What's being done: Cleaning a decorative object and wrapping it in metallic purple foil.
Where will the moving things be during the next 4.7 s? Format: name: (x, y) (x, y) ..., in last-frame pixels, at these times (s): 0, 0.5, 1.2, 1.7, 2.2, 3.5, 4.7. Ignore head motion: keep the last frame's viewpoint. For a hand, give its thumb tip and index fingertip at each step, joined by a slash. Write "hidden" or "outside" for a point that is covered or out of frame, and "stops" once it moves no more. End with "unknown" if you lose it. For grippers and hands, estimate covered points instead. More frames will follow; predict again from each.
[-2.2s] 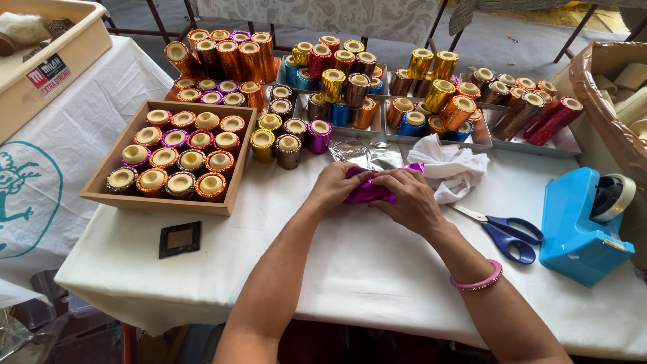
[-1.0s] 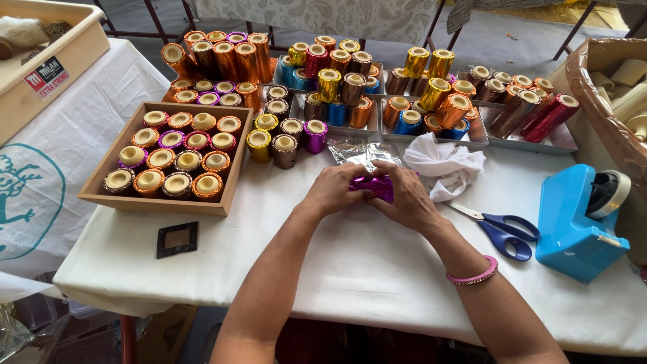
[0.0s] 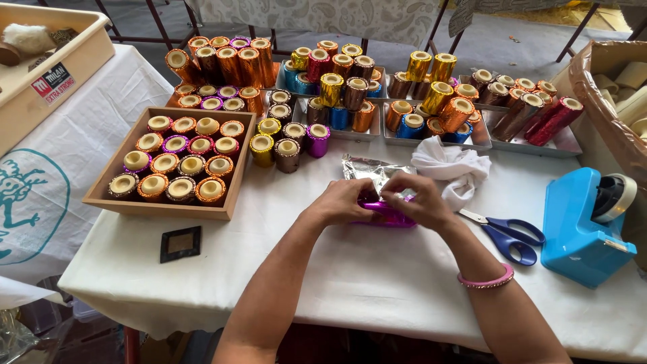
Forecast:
left hand: (378, 217)/(372, 198) (372, 223)/(365, 196) (371, 221)/(369, 202) (368, 190)/(363, 184) (370, 222)/(376, 195) (376, 214)/(372, 186) (376, 218)/(372, 185)
right hand: (387, 197)/(387, 191) (385, 222)/(382, 200) (384, 225)/(382, 204) (386, 225)/(383, 203) (386, 216)/(384, 197) (414, 169)/(412, 169) (384, 210)/(385, 188)

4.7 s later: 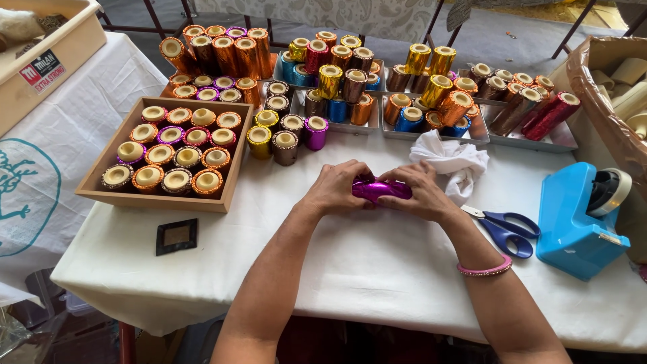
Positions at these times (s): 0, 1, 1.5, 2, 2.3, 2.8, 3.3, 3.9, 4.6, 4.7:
metallic purple foil wrap: (379, 190) (374, 180) (378, 176) (370, 179) (374, 179) (383, 176) (384, 176) (381, 175) (375, 175) (373, 175)
left hand: (373, 211)/(369, 178) (372, 194)/(369, 171) (368, 195)/(367, 165) (368, 189)/(363, 175) (368, 189)/(366, 175) (370, 193)/(369, 176) (372, 194)/(369, 175) (370, 194)/(366, 173) (366, 192)/(362, 173) (367, 188)/(361, 175)
right hand: (381, 203)/(382, 181) (377, 200)/(378, 171) (382, 189)/(381, 163) (380, 190)/(375, 169) (380, 189)/(380, 178) (584, 186)/(619, 180) (624, 229)/(614, 233) (604, 251)/(601, 253) (386, 180)/(387, 154) (376, 171)/(384, 147)

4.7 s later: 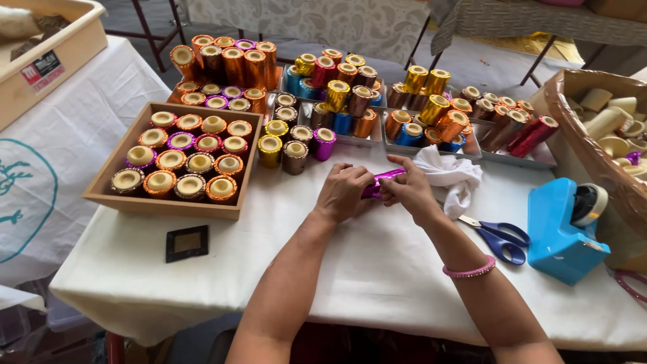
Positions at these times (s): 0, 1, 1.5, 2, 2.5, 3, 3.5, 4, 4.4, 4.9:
metallic purple foil wrap: (379, 184) (376, 185) (374, 169) (375, 180) (377, 178) (378, 178) (383, 191) stops
left hand: (375, 196)/(369, 183) (369, 194)/(367, 179) (376, 173)/(347, 134) (377, 195)/(370, 147) (381, 199)/(372, 148) (379, 188)/(371, 166) (384, 195)/(383, 178) (381, 191)/(381, 178) (379, 183)/(387, 177) (374, 180)/(385, 179)
right hand: (382, 180)/(388, 159) (378, 199)/(375, 174) (368, 192)/(393, 166) (376, 195)/(390, 174) (370, 196)/(386, 182) (381, 185)/(400, 154) (384, 182)/(398, 159) (390, 179)/(397, 162) (394, 176)/(398, 163) (391, 181)/(401, 158)

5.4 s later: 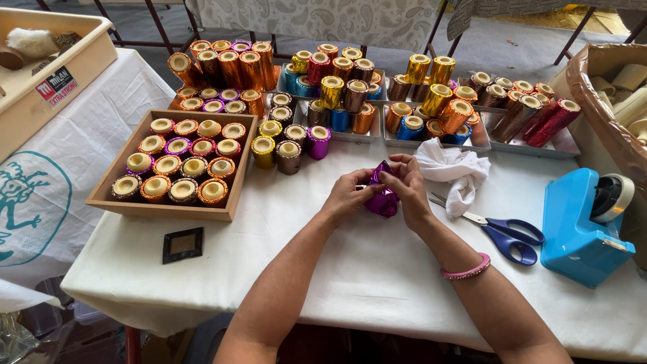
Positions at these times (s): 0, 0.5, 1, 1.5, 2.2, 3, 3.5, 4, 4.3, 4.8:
metallic purple foil wrap: (382, 191) (383, 194) (383, 194) (369, 181) (371, 190) stops
left hand: (380, 184)/(381, 174) (378, 186)/(382, 178) (378, 189)/(382, 178) (367, 175)/(366, 166) (368, 178)/(367, 174) (364, 176)/(368, 168) (368, 179)/(367, 170) (369, 190)/(372, 177) stops
right hand: (386, 176)/(393, 158) (386, 177)/(397, 158) (384, 176)/(396, 158) (392, 166)/(378, 169) (378, 181)/(374, 173) (382, 176)/(378, 168) (379, 183)/(374, 174) (371, 186)/(376, 172) (374, 184)/(373, 177) (376, 188)/(375, 183)

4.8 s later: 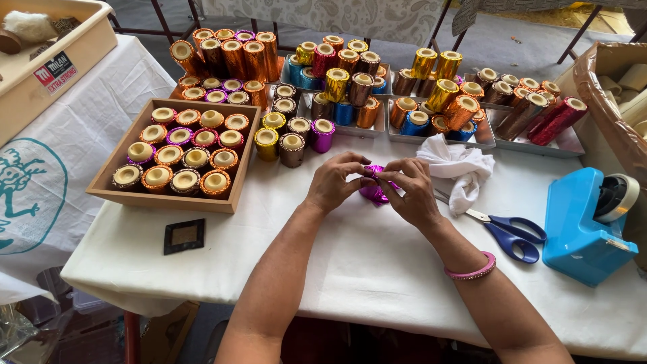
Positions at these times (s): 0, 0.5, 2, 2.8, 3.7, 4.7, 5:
left hand: (372, 184)/(371, 173) (369, 189)/(372, 174) (381, 190)/(380, 187) (378, 190)/(382, 190) (377, 186)/(375, 184) stops
right hand: (379, 182)/(378, 177) (379, 188)/(376, 183) (392, 176)/(386, 167) (390, 166)/(386, 170) (384, 175)/(376, 167) (393, 181)/(384, 161) (487, 177)/(489, 155)

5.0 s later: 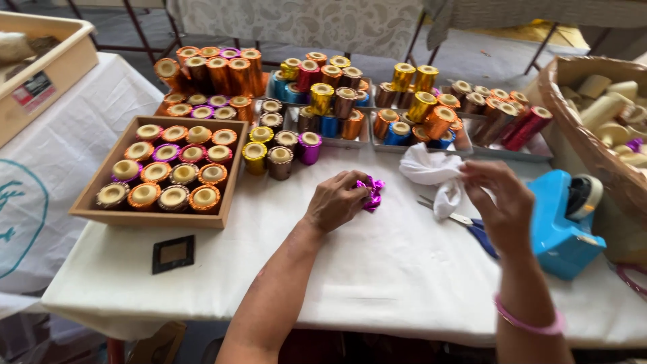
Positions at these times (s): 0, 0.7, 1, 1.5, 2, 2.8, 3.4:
left hand: (370, 202)/(368, 195) (370, 201)/(370, 193) (370, 200)/(370, 191) (371, 202)/(370, 191) (376, 203)/(375, 192) (372, 199)/(375, 153) (375, 199)/(382, 163)
right hand: (470, 185)/(471, 165) (598, 234)/(591, 237) (614, 233)/(607, 228) (590, 260)/(585, 259) (457, 242)/(450, 229) (381, 181)/(388, 163) (383, 185)/(388, 171)

